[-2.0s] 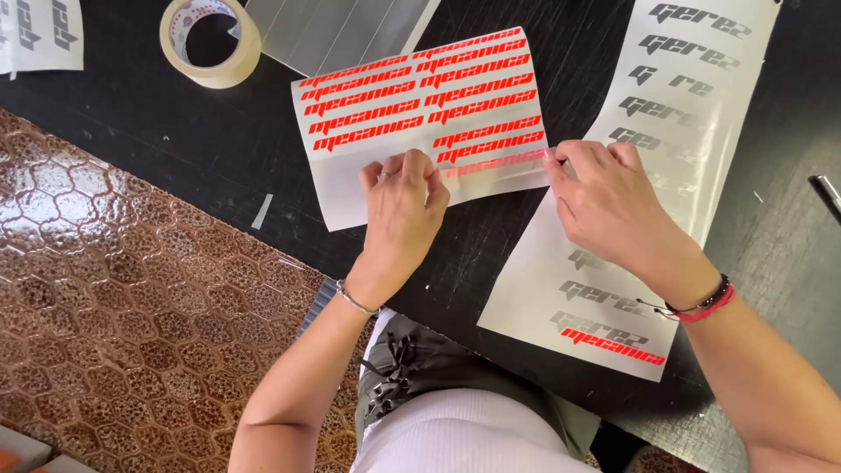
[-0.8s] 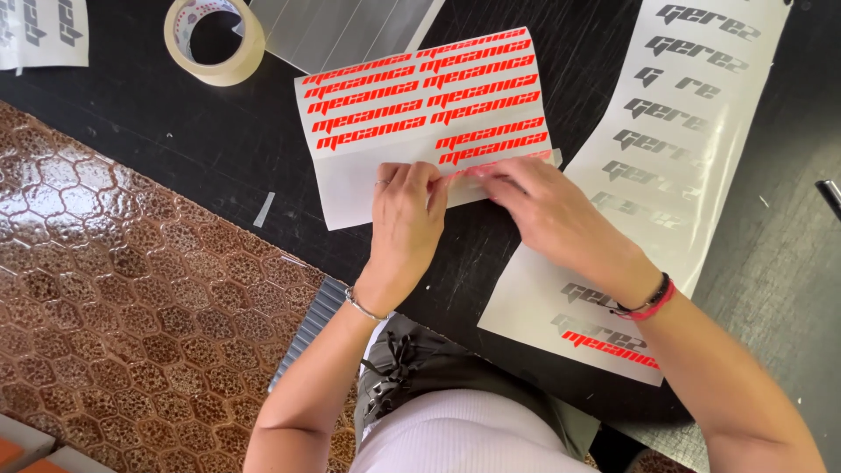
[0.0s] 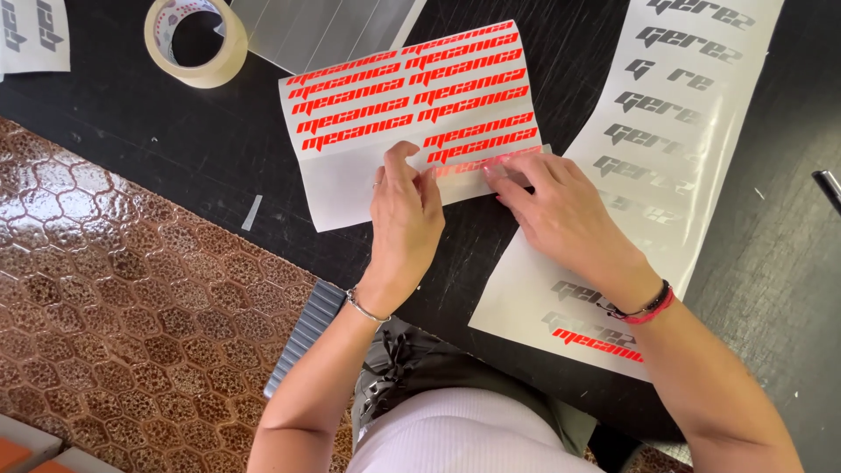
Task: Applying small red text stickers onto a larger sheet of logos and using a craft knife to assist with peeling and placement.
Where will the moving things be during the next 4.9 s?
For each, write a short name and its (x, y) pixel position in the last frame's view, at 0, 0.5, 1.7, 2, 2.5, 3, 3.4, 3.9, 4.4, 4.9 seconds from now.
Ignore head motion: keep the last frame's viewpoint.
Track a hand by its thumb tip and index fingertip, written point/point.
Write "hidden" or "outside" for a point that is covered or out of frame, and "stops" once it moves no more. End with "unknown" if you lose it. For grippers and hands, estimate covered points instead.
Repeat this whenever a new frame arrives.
transfer tape strip with red mecanica sticker: (484, 164) (485, 164) (481, 165) (481, 165) (482, 165) (493, 161) (501, 163) (491, 163) stops
left hand: (424, 176)/(419, 157) (428, 176)/(423, 153) (423, 179)/(423, 154) (425, 178)/(425, 154) (427, 176)/(430, 153) (447, 168)/(448, 153) (462, 176)/(466, 154) (432, 174)/(436, 159) (419, 179)/(420, 156) (419, 182)/(420, 159)
right hand: (501, 193)/(494, 182) (503, 191)/(507, 186) (503, 196)/(489, 174) (503, 196)/(489, 175) (509, 193)/(495, 179) (524, 187)/(520, 182) (538, 182)/(534, 179) (554, 179)/(540, 168) (554, 190)/(532, 175) (554, 188)/(531, 176)

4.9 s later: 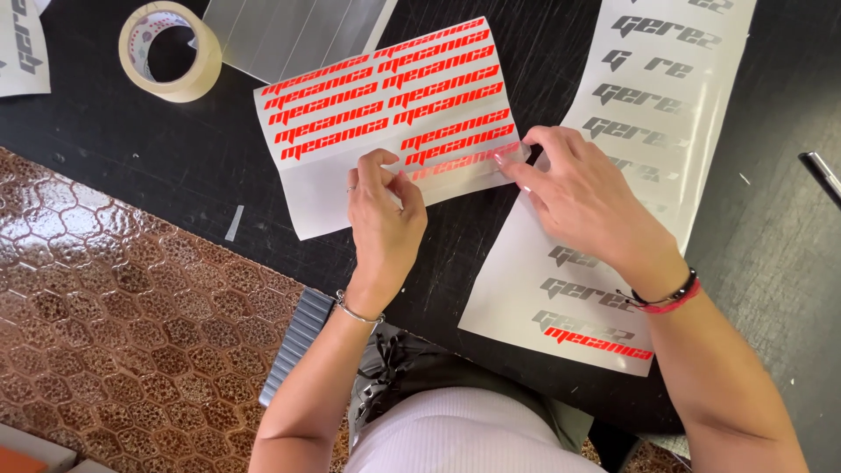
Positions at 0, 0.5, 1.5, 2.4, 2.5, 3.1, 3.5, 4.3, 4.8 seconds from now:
white backing sheet of red mecanica stickers: (390, 126) (390, 126) (395, 129) (375, 167) stops
transfer tape strip with red mecanica sticker: (463, 163) (464, 160) (499, 167) (536, 237) (567, 260) (567, 287) (607, 252) (616, 231) (627, 199)
left hand: (397, 185)/(396, 162) (397, 178)/(398, 156) (461, 187)/(465, 185) (512, 286)/(532, 291) (555, 316)/(557, 322) (575, 244)/(583, 249) (588, 223)/(599, 200) (596, 231)/(601, 184) (599, 204)/(609, 140)
right hand: (534, 185)/(510, 174) (551, 175)/(527, 167) (543, 168)/(542, 165) (549, 218)/(517, 191) (598, 211)/(589, 191) (637, 286)/(609, 248) (710, 258)/(707, 247) (646, 268)/(659, 253) outside/(840, 164)

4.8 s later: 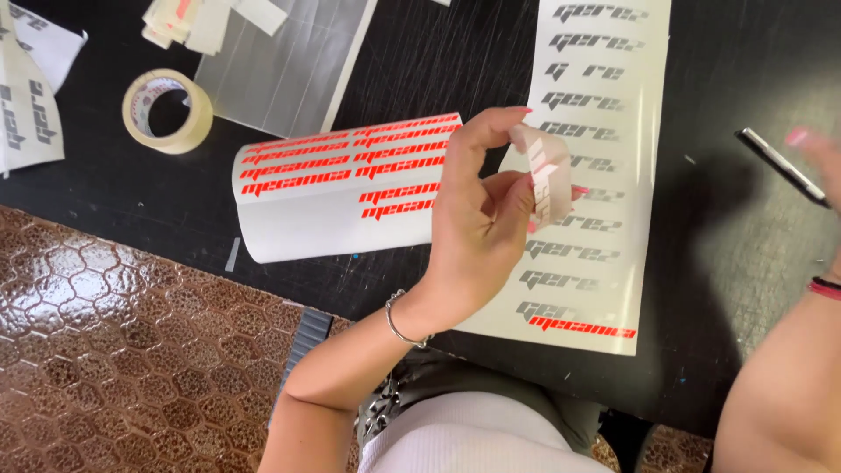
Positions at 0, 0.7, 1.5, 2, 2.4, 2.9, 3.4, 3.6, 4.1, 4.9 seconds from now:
transfer tape strip with red mecanica sticker: (549, 171) (600, 109) (605, 136) (603, 143) (603, 143) (603, 143) (578, 136) (545, 169) (576, 249) (592, 315)
silver craft knife: (786, 166) (740, 184) (740, 172) (726, 177) (723, 183) (727, 184) (772, 192) (746, 227) (726, 226) (726, 226)
left hand: (531, 180)/(523, 123) (598, 149)/(587, 72) (605, 173)/(598, 101) (601, 181)/(597, 102) (601, 178)/(599, 105) (601, 180)/(601, 105) (589, 177)/(567, 97) (556, 200)/(522, 131) (580, 259)/(549, 208) (533, 293)/(529, 275)
right hand: (793, 133)/(782, 138) (710, 186)/(732, 175) (749, 157)/(735, 168) (728, 165)/(723, 171) (726, 171)/(723, 177) (728, 170)/(722, 176) (753, 166)/(761, 210) (726, 206)/(740, 253) (527, 333)/(653, 265) (666, 334)/(676, 326)

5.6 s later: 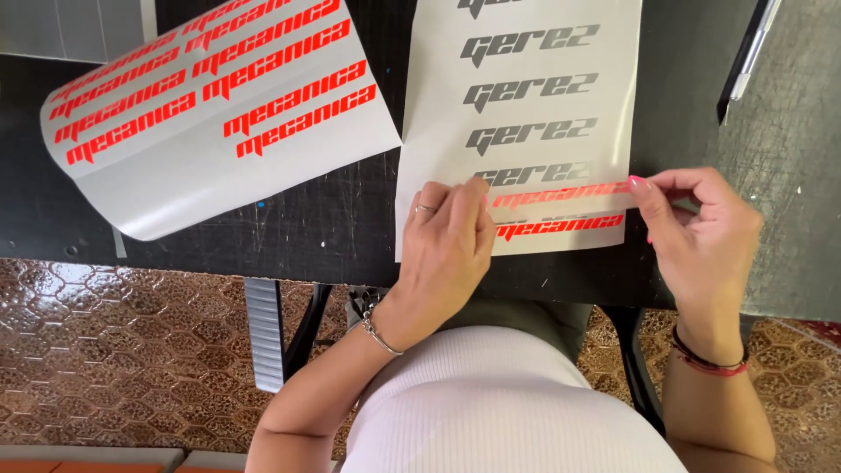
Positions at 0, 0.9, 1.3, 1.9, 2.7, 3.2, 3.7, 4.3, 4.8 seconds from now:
left hand: (468, 202)/(484, 194) (464, 196)/(478, 187) (462, 196)/(478, 187) (461, 191)/(479, 186) (464, 189)/(481, 183) (465, 190)/(482, 183) (465, 190)/(483, 180) (465, 191)/(491, 176) (449, 203)/(497, 191)
right hand: (638, 180)/(648, 188) (616, 171)/(635, 189) stops

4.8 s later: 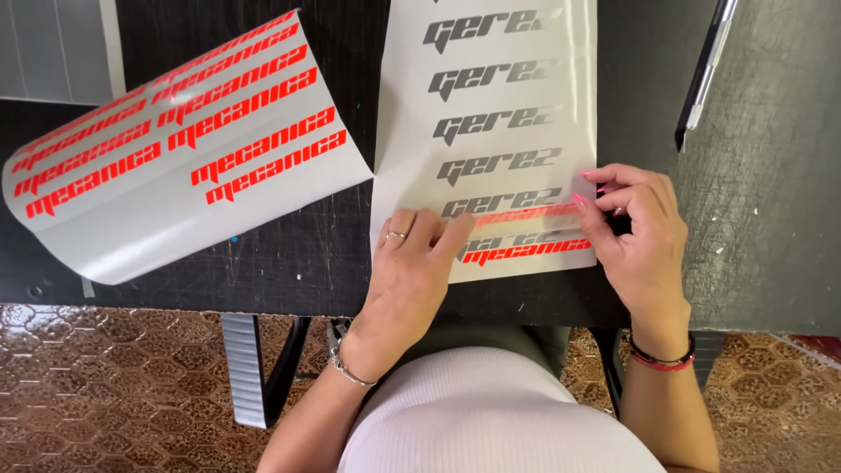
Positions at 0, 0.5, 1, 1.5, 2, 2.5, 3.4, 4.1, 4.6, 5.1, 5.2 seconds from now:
left hand: (421, 235)/(466, 223) (443, 229)/(445, 226) (445, 225)/(447, 223) (439, 223)/(447, 227) (435, 229)/(450, 223) (428, 223)/(448, 216) (442, 262)/(456, 232) (493, 280)/(470, 219) stops
right hand: (582, 197)/(602, 212) (580, 197)/(600, 213) (580, 197)/(602, 212) (581, 197)/(602, 212) (582, 197)/(602, 212) (581, 198)/(601, 212) (583, 198)/(602, 213) (583, 197)/(601, 213) (602, 206)/(607, 188) (562, 232)/(557, 198) (585, 227)/(575, 199)

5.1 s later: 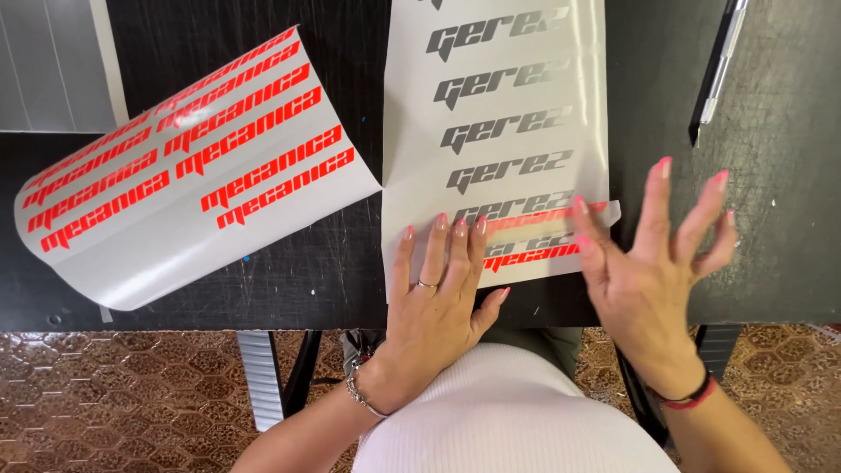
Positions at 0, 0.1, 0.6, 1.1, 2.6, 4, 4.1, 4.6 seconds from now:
left hand: (508, 285)/(480, 225) (508, 285)/(480, 225) (401, 269)/(424, 248) (463, 272)/(464, 239) (499, 295)/(474, 225) (510, 305)/(492, 232) (516, 305)/(492, 222) (524, 309)/(510, 224)
right hand: (578, 233)/(570, 197) (601, 227)/(589, 198) (546, 253)/(533, 231) (480, 268)/(471, 237) (495, 241)/(500, 247) (531, 242)/(540, 250) (530, 241)/(541, 249) (547, 239)/(556, 249)

